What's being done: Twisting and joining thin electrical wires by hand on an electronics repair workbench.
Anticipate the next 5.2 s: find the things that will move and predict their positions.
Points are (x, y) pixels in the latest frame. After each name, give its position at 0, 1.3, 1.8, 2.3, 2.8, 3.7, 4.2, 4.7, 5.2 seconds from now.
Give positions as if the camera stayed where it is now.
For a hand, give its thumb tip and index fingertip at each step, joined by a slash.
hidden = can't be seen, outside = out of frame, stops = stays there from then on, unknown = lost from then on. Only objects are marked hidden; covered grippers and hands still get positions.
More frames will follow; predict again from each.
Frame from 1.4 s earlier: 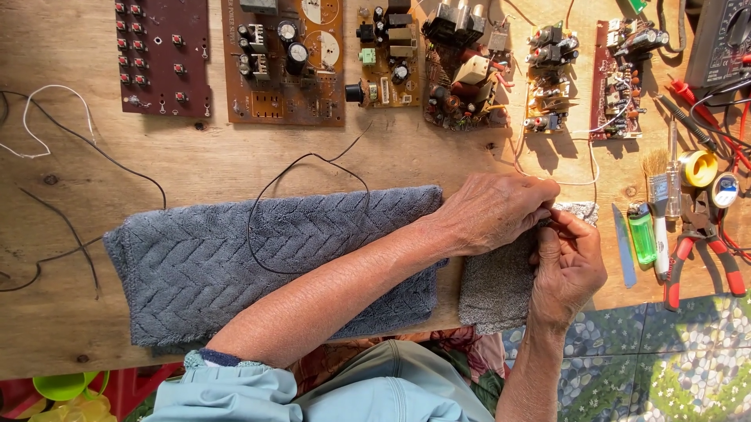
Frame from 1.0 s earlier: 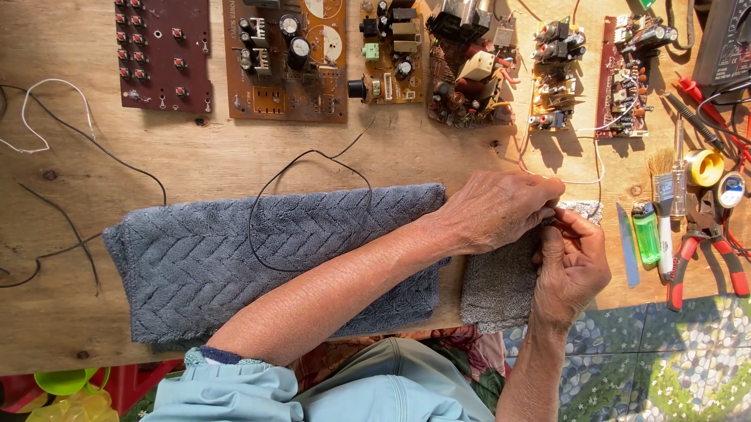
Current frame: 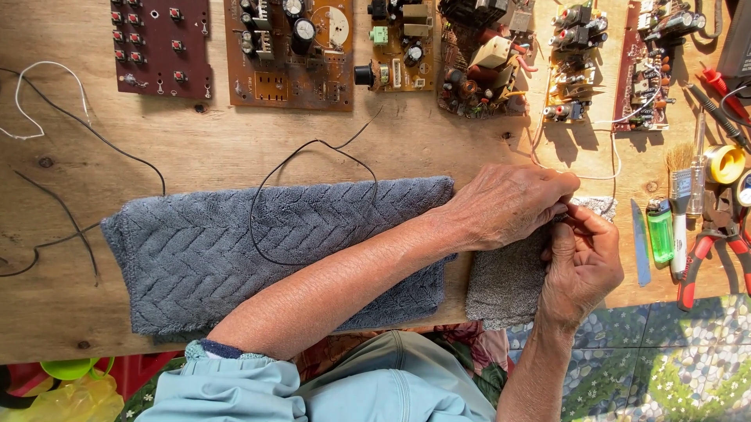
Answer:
thin black looped wire: (251, 213) (251, 213) (251, 213) (251, 213) (251, 213) (251, 213) (251, 213) (278, 212) (409, 183)
thin orange wire: (536, 157) (542, 157) (549, 161) (611, 205) stops
left hand: (559, 210)/(549, 198) (558, 203)/(546, 203) (559, 200)/(554, 197) (572, 173)/(579, 151) (607, 229)/(634, 204) (619, 311)/(633, 316) (629, 322)/(636, 322) (603, 308)/(618, 313) (526, 279)/(523, 284)
right hand: (563, 219)/(575, 210) (565, 222)/(573, 207) (570, 222)/(575, 213) (729, 143)/(681, 141) (547, 124)/(517, 136) (391, 220)/(369, 217) (385, 218)/(373, 217) (389, 229)/(389, 215) (459, 172)/(457, 162)

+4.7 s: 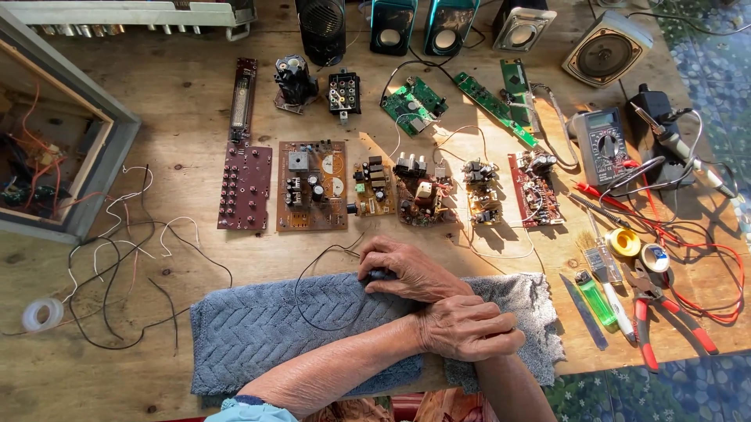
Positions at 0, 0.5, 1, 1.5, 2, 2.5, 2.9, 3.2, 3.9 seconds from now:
thin black looped wire: (296, 288) (379, 264) (461, 178) (445, 178) (392, 270) (368, 255) (359, 258) (360, 257) (371, 255)
left hand: (510, 331)/(521, 334) (441, 305)/(440, 309) (469, 252)/(475, 246) (438, 216)/(448, 230) (451, 216)/(455, 232) (454, 221)/(454, 220) (454, 220)/(453, 218) (454, 222)/(452, 222) (461, 232)/(460, 231)
right hand: (361, 287)/(361, 279) (400, 250)/(399, 245) (463, 202)/(463, 200) (445, 212)/(447, 210) (444, 209)/(448, 206) (456, 201)/(480, 178) (475, 202)/(483, 181) (483, 200)/(479, 184) (509, 193)/(505, 184)

